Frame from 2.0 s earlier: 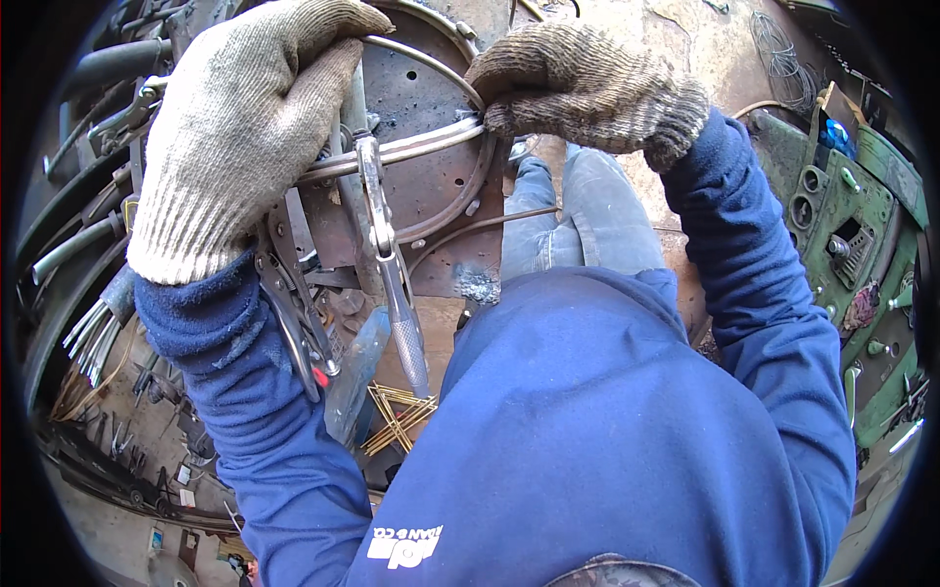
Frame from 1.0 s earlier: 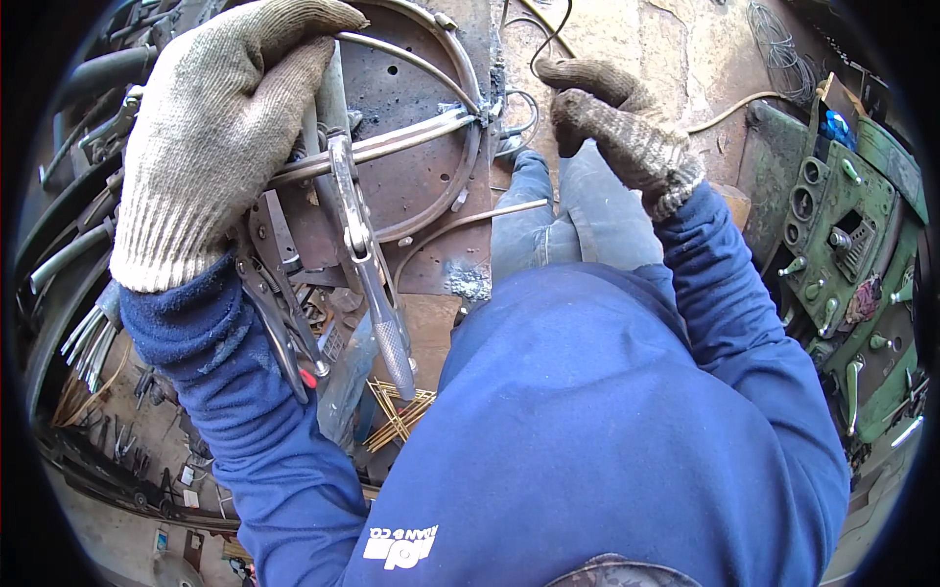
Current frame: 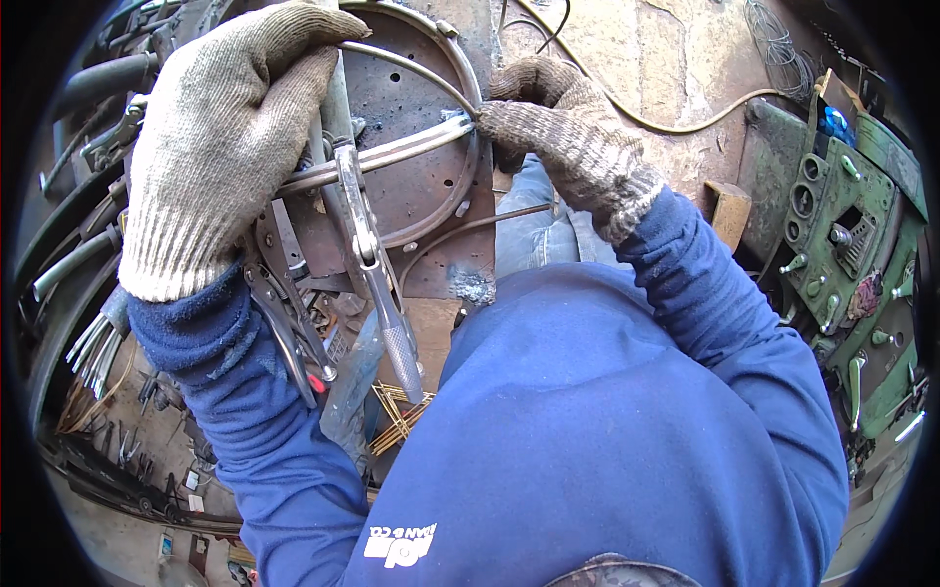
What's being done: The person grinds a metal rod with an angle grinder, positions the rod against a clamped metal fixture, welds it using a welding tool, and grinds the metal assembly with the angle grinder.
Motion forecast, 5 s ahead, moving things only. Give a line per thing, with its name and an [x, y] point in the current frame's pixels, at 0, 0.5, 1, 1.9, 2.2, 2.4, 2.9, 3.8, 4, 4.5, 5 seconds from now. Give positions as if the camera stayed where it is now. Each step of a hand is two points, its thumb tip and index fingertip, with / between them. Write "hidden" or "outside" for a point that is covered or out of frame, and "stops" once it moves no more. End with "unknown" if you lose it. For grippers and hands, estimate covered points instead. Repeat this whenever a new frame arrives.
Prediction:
thin curved metal rod: [376, 51] [377, 54] [376, 52] [392, 72] [386, 83] [364, 92] [371, 105] [389, 91] [388, 90] [394, 77] [380, 65]
left hand: [319, 52]/[349, 23] [319, 54]/[350, 24] [319, 53]/[350, 22] [344, 63]/[340, 42] [329, 73]/[332, 39] [332, 92]/[329, 49] [345, 119]/[333, 60] [356, 97]/[341, 54] [346, 94]/[337, 50] [350, 82]/[343, 42] [330, 61]/[343, 33]
right hand: [483, 118]/[484, 100] [482, 125]/[481, 101] [466, 128]/[482, 98] [493, 129]/[479, 102] [489, 145]/[477, 106] [490, 156]/[477, 117] [488, 170]/[479, 127] [490, 167]/[479, 120] [485, 161]/[480, 119] [478, 149]/[479, 113] [488, 122]/[484, 112]

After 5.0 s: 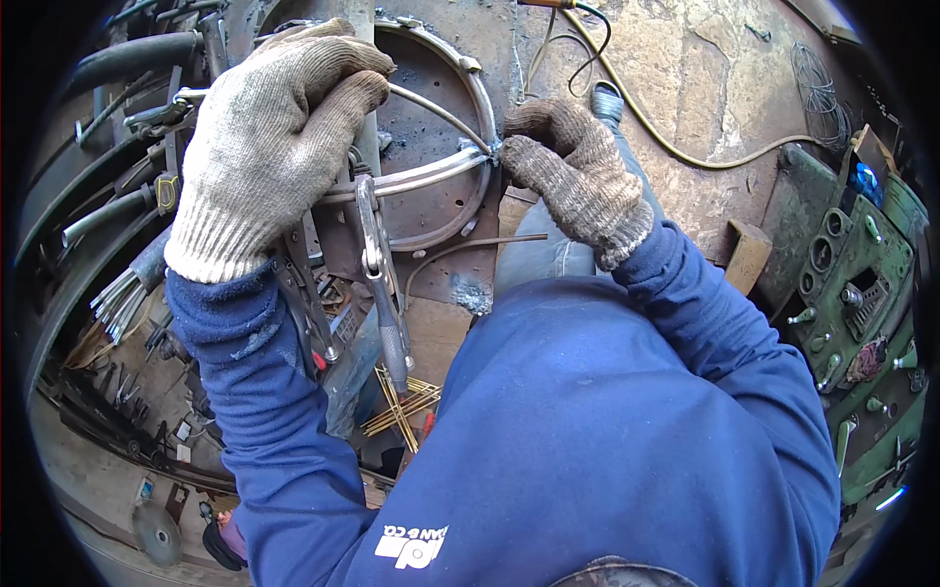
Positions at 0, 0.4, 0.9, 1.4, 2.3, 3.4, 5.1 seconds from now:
thin curved metal rod: [405, 92] [406, 91] [405, 90] [400, 91] [404, 87] [392, 80] [427, 72]
left hand: [361, 86]/[375, 57] [363, 85]/[376, 58] [361, 82]/[374, 56] [355, 84]/[370, 55] [360, 82]/[376, 55] [337, 83]/[380, 51] [366, 79]/[389, 52]
right hand: [504, 150]/[503, 138] [494, 154]/[502, 135] [487, 150]/[498, 132] [505, 139]/[499, 129] [487, 149]/[499, 130] [583, 97]/[550, 96] unknown

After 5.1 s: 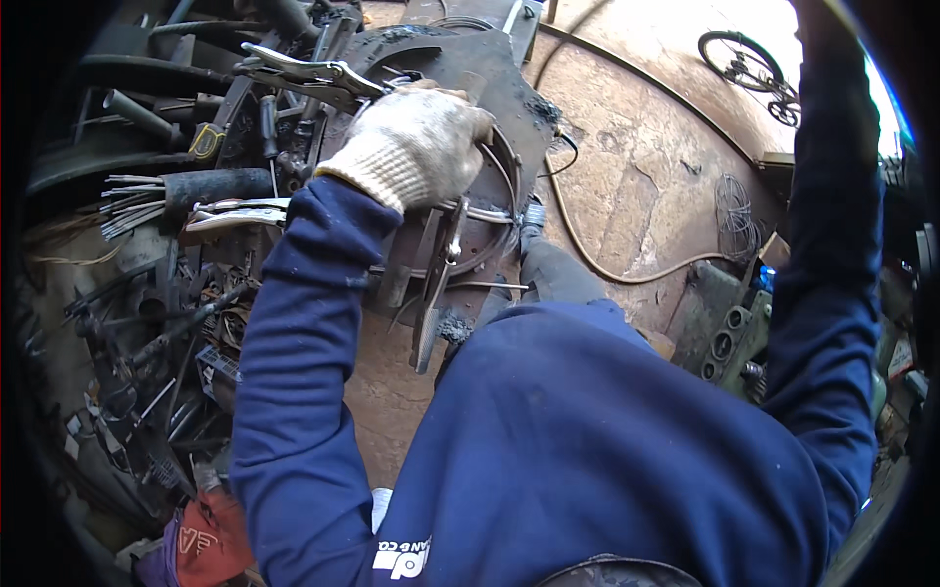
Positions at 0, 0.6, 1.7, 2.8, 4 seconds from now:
welding electrode holder: hidden [640, 305] [567, 299] hidden [558, 299]
left hand: [459, 146]/[469, 134] [441, 139]/[463, 130] [496, 150]/[462, 134] [472, 135]/[461, 118] [463, 139]/[472, 131]

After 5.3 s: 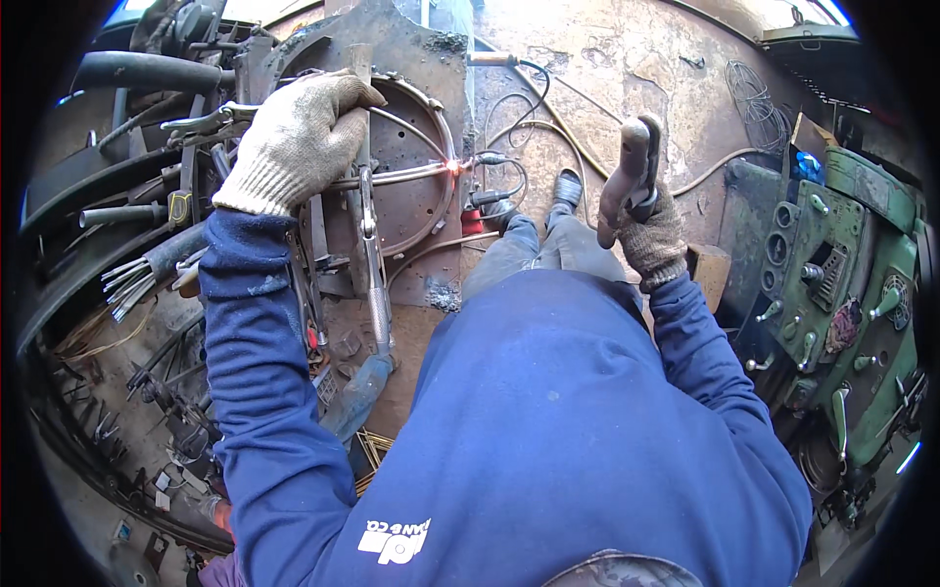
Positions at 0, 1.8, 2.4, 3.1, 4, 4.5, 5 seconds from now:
thin curved metal rod: [389, 116] [347, 134] stops
welding electrode holder: [633, 173] [706, 8] hidden hidden hidden hidden hidden
left hand: [355, 113]/[370, 97] [338, 124]/[351, 98] [357, 128]/[359, 96] [363, 125]/[302, 91] [341, 126]/[336, 147] [332, 118]/[336, 137] [338, 107]/[336, 129]
right hand: [609, 210]/[622, 184] [699, 51]/[702, 32] unknown

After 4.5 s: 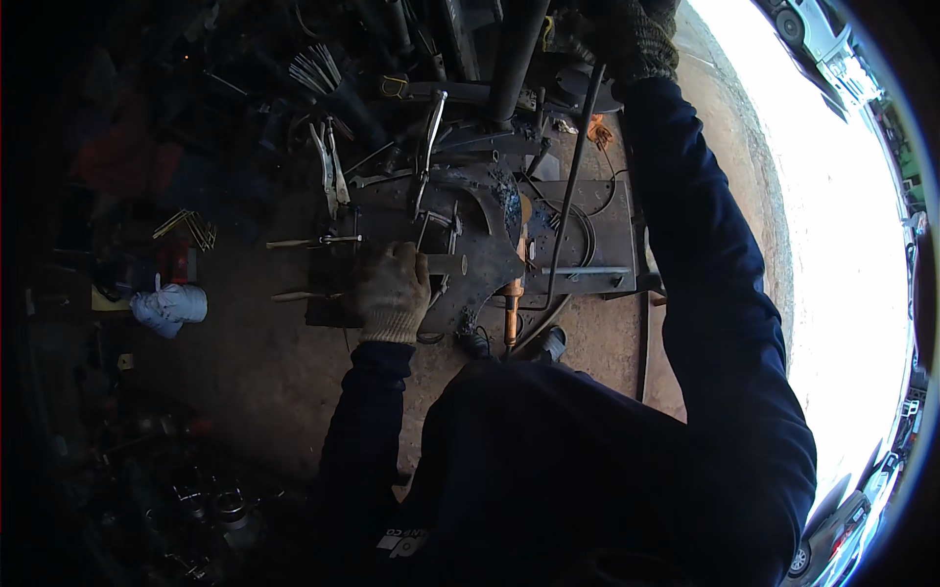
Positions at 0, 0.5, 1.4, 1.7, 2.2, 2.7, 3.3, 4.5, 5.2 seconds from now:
left hand: [418, 252]/[407, 255] [428, 254]/[414, 252] [423, 262]/[411, 245] [423, 270]/[413, 249] [420, 267]/[411, 246] [420, 268]/[410, 244] [417, 267]/[409, 245] [426, 272]/[417, 246] [424, 272]/[415, 252]
right hand: outside outside/[573, 4] [604, 230]/[618, 220] [615, 345]/[629, 341] [602, 372]/[609, 374] [599, 379]/[603, 383] [599, 385]/[596, 394] [428, 68]/[449, 70] [451, 68]/[457, 67]

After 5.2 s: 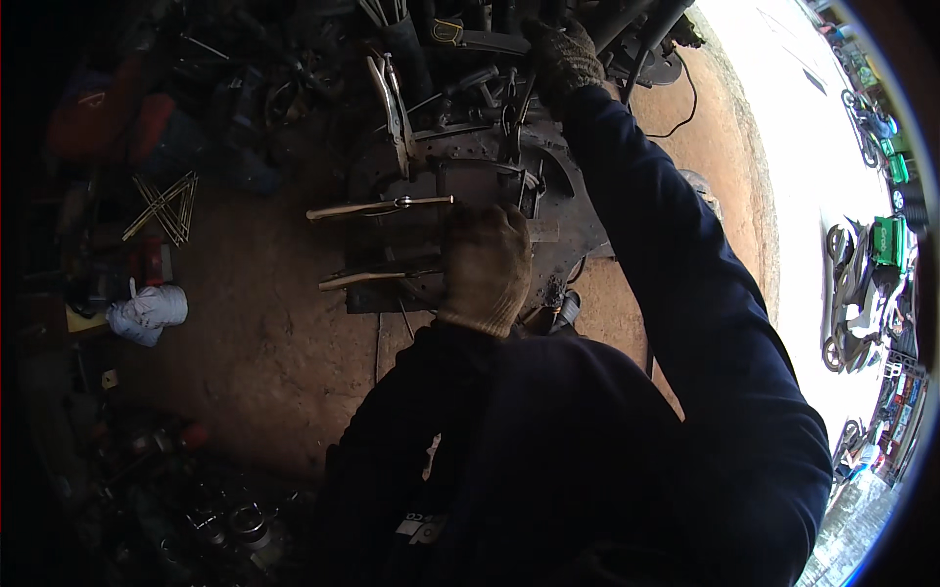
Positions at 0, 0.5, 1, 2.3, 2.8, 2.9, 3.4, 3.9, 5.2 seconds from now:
orange angle grinder: [574, 273] [574, 273] [574, 273] [574, 273] [574, 273] [574, 273] [587, 289] [599, 303] [671, 146]
left hand: [511, 237]/[502, 215] [512, 238]/[504, 215] [516, 235]/[506, 207] [481, 207]/[460, 215] [638, 297]/[632, 277] [613, 290]/[601, 276] [555, 253]/[530, 242] [606, 331]/[579, 318] [697, 162]/[655, 138]
right hand: [529, 16]/[529, 16] outside/[502, 2] [497, 54]/[506, 48] [683, 258]/[680, 262] [685, 282]/[683, 293] [686, 294]/[685, 307] [710, 321]/[714, 334] [665, 301]/[665, 302] [719, 213]/[667, 167]

